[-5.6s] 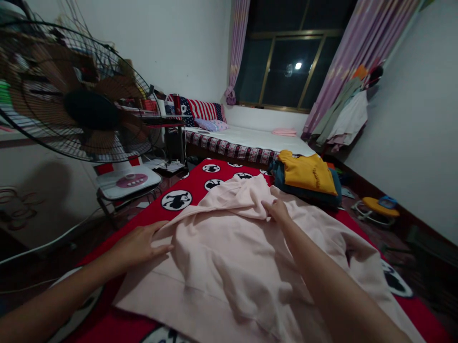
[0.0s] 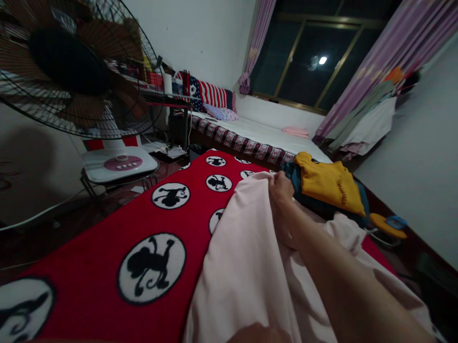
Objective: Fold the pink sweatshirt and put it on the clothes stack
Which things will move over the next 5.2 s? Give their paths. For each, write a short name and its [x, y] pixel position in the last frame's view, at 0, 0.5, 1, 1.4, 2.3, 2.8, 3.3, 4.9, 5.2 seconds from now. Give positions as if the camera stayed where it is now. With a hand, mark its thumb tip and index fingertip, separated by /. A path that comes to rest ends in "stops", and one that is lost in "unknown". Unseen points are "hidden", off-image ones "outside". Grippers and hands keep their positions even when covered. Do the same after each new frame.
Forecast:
pink sweatshirt: [265, 267] [277, 266] [276, 260] [279, 262] outside outside outside [312, 289] [304, 287]
right hand: [271, 180]/[273, 179] [262, 179]/[265, 186] [260, 166]/[262, 171] [258, 177]/[262, 169] [290, 301]/[282, 273] outside outside unknown

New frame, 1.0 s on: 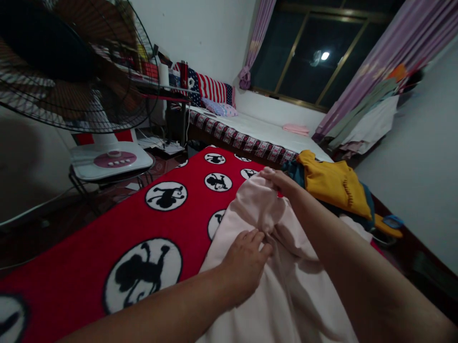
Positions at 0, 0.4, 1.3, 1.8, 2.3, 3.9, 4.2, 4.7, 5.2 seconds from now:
pink sweatshirt: [279, 267] [282, 268] outside outside outside [319, 300] [311, 299] [289, 275] [279, 261]
left hand: [263, 261]/[272, 249] [277, 266]/[276, 234] [250, 315]/[262, 282] outside [292, 277]/[292, 273] [264, 240]/[264, 244] [267, 244]/[269, 245] [267, 245]/[269, 247] [264, 247]/[268, 248]
right hand: [263, 165]/[264, 170] [260, 177]/[264, 168] [296, 315]/[287, 283] outside outside unknown

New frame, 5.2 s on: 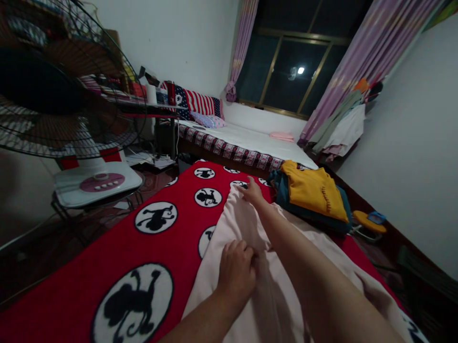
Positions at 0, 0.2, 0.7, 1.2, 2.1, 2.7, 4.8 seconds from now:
pink sweatshirt: [268, 272] [264, 270] [264, 282] [284, 332] outside outside [300, 338]
left hand: [253, 260]/[257, 260] [254, 260]/[258, 259] [238, 239]/[234, 224] [224, 230]/[224, 221] outside outside outside
right hand: [239, 187]/[245, 179] [234, 188]/[238, 186] [234, 195]/[237, 181] [229, 243]/[230, 224] outside outside [332, 249]/[328, 252]

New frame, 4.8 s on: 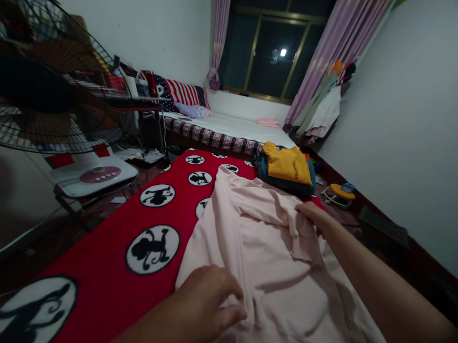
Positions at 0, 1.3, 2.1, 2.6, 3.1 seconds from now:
pink sweatshirt: [268, 252] [256, 229] [256, 237] [260, 259] [265, 266]
left hand: [242, 308]/[244, 298] [222, 231]/[220, 211] [230, 237]/[224, 216] [219, 273]/[224, 240] [232, 306]/[235, 309]
right hand: [297, 202]/[294, 205] [257, 181]/[255, 182] [232, 192]/[232, 183] [262, 224]/[259, 214] [297, 250]/[292, 229]

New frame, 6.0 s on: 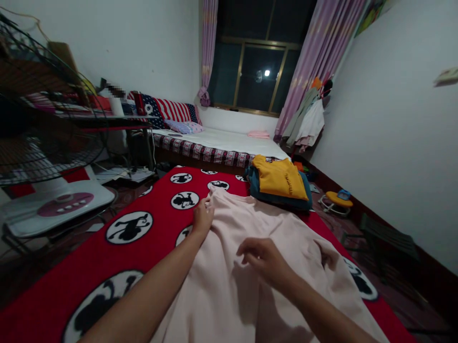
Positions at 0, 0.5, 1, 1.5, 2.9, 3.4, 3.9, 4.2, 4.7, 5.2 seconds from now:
pink sweatshirt: [254, 267] [246, 261] [245, 259] [252, 272] [266, 289] [260, 271] [254, 272] [259, 284] [253, 293] [254, 298]
left hand: [213, 207]/[212, 200] [211, 211]/[207, 199] [211, 212]/[208, 199] [214, 210]/[218, 205] [224, 233]/[226, 219] [226, 202]/[228, 198] unknown
right hand: [249, 259]/[237, 259] [220, 192]/[210, 188] [217, 190]/[220, 190] [228, 204]/[223, 203] outside/[174, 341] outside/[197, 310] [207, 335]/[195, 312] outside/[198, 311] outside/[230, 331] outside

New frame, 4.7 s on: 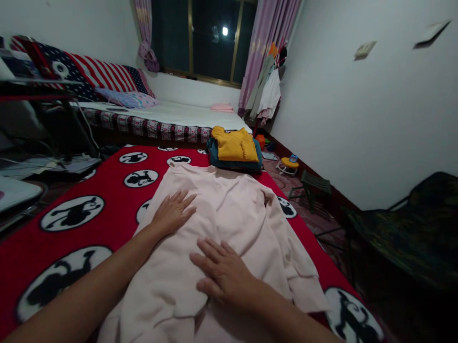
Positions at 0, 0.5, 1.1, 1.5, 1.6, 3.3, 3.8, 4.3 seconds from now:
pink sweatshirt: [218, 238] [221, 243] [213, 235] [206, 227] [206, 231] [196, 245] [183, 239] [181, 254]
left hand: [195, 208]/[196, 195] [194, 208]/[195, 196] [196, 207]/[202, 203] unknown
right hand: [197, 289]/[191, 259] [293, 270]/[302, 254] unknown

